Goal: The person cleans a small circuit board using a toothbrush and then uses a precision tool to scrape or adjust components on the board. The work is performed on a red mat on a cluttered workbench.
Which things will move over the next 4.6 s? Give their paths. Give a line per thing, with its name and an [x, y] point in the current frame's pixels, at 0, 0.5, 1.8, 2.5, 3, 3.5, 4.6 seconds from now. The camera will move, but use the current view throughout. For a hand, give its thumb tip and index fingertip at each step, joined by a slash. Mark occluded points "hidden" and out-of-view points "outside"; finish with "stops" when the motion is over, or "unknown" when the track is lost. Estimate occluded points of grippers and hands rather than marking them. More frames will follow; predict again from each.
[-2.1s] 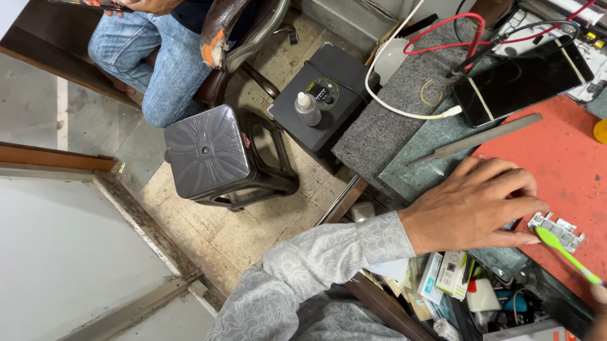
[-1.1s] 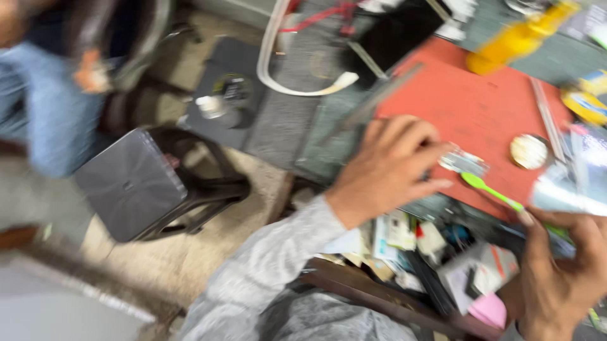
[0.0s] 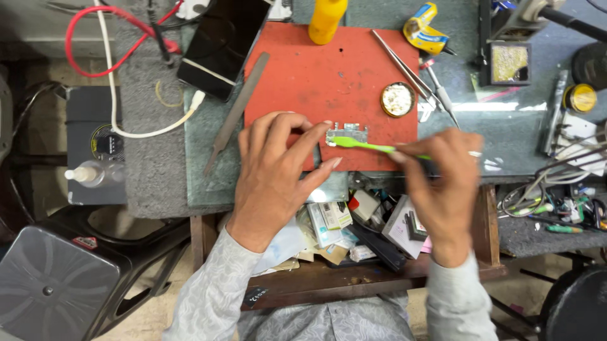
green toothbrush: [381, 149] [372, 142] [374, 164] [365, 144] [372, 147] [370, 156] [373, 144]
left hand: [335, 164]/[328, 124] [337, 160]/[331, 122] [335, 155]/[327, 126] [333, 154]/[328, 125] [335, 153]/[328, 125] [333, 151]/[325, 122] [339, 152]/[332, 121]
right hand: [398, 151]/[404, 148] [398, 148]/[404, 148] [387, 209]/[386, 170] [374, 187]/[373, 158] [379, 194]/[378, 161] [380, 203]/[377, 169] [381, 198]/[381, 159]

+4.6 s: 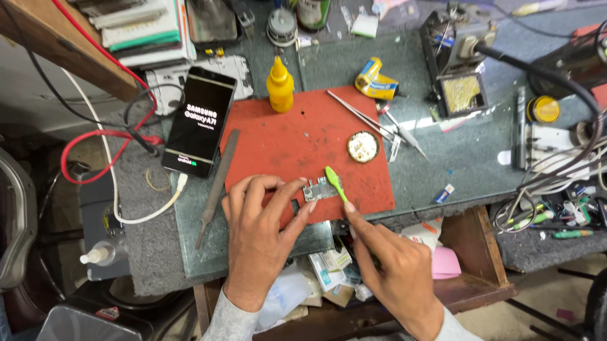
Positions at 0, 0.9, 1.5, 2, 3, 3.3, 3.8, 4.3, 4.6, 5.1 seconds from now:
green toothbrush: [342, 195] [336, 188] [351, 216] [340, 207] [329, 192] [326, 193] [319, 189] [326, 204] [320, 191] [322, 199]
right hand: [361, 242]/[351, 208] [356, 233]/[346, 202] [364, 251]/[354, 220] [357, 245]/[348, 215] [347, 236]/[335, 207] [346, 236]/[334, 206] [339, 230]/[328, 204] [344, 243]/[331, 213] [340, 236]/[328, 205] [340, 242]/[328, 211]

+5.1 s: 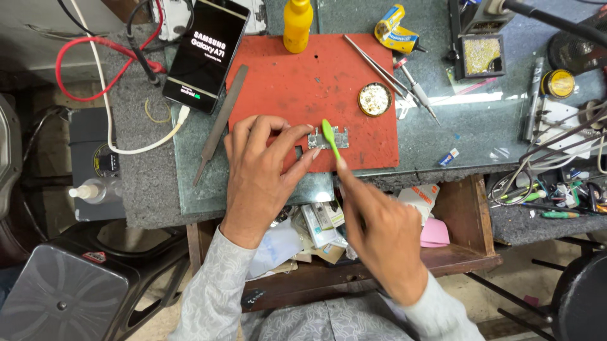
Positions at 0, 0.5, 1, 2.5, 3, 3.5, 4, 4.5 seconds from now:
green toothbrush: [336, 152] [338, 168] [339, 174] [325, 148] [325, 163] [329, 176] [334, 177] [334, 163]
left hand: [316, 156]/[308, 131] [316, 156]/[307, 131] [316, 157]/[307, 133] [295, 150]/[298, 135] [294, 149]/[296, 135] [294, 147]/[295, 135] [294, 147]/[297, 134] [310, 156]/[302, 135]
right hand: [348, 198]/[341, 164] [349, 207]/[341, 172] [351, 210]/[341, 177] [339, 191]/[330, 161] [340, 204]/[328, 170] [346, 213]/[333, 181] [348, 212]/[335, 181] [351, 199]/[341, 170]

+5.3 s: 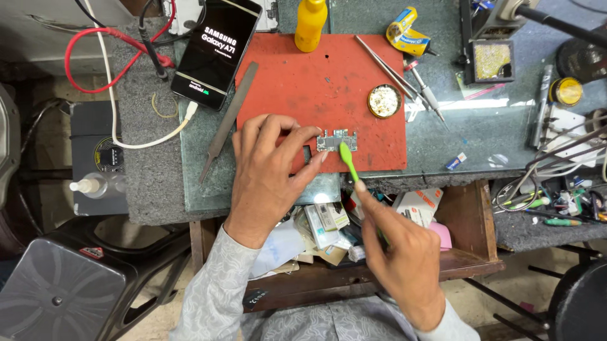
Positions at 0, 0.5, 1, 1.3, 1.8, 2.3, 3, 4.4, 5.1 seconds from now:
green toothbrush: [354, 174] [353, 164] [352, 147] [362, 176] [359, 166] [356, 153] [355, 177] [340, 174] [328, 152]
left hand: [322, 158]/[314, 133] [321, 159]/[314, 133] [320, 158]/[313, 133] [318, 157]/[312, 132] [319, 157]/[312, 132] [319, 156]/[314, 132] [318, 157]/[313, 133] [318, 156]/[311, 132] [303, 158]/[303, 122]
right hand: [364, 211]/[356, 180] [366, 203]/[360, 175] [364, 192]/[358, 166] [371, 211]/[366, 184] [371, 205]/[367, 179] [365, 193]/[362, 169] [367, 214]/[363, 186] [350, 214]/[343, 181] [343, 195]/[335, 166]

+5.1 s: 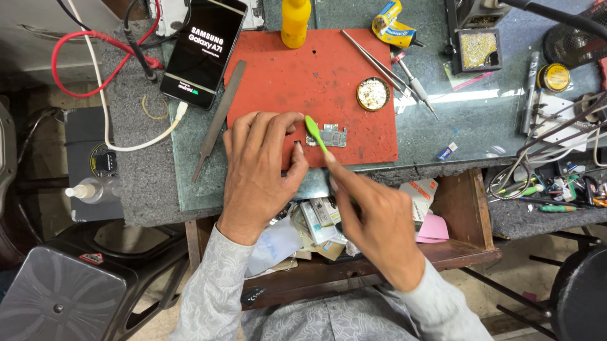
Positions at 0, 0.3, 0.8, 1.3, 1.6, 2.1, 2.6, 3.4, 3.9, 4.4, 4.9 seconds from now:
green toothbrush: [322, 146] [320, 154] [319, 150] [324, 144] [344, 168] [348, 163] [351, 160] [350, 155] [351, 160] [357, 170] [355, 173]
left hand: [298, 152]/[297, 118] [295, 149]/[296, 119] [293, 148]/[296, 121] [294, 147]/[298, 125] [300, 146]/[299, 124] [309, 150]/[307, 126] [312, 154]/[307, 129] stops
right hand: [339, 187]/[330, 159] [338, 193]/[328, 167] [336, 188]/[328, 164] [342, 184]/[335, 161] [357, 200]/[349, 174] [360, 196]/[353, 170] [364, 196]/[359, 171] [363, 187]/[358, 159] [366, 191]/[359, 163] [371, 201]/[367, 176] [368, 204]/[363, 178]

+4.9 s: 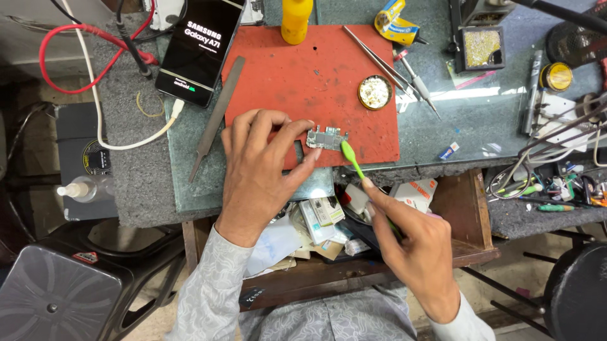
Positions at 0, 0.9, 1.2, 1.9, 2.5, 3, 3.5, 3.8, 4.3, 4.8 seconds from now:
green toothbrush: [359, 171] [354, 154] [353, 149] [342, 146] [335, 133] [336, 136] [337, 143] [336, 145] [329, 139] [335, 135]
right hand: [372, 203]/[368, 176] [364, 188]/[362, 162] [363, 185]/[360, 158] [354, 181]/[351, 156] [350, 174]/[346, 150] [351, 175]/[345, 148] [354, 182]/[347, 155] [350, 184]/[344, 156] [348, 182]/[342, 157] [351, 174]/[346, 149]

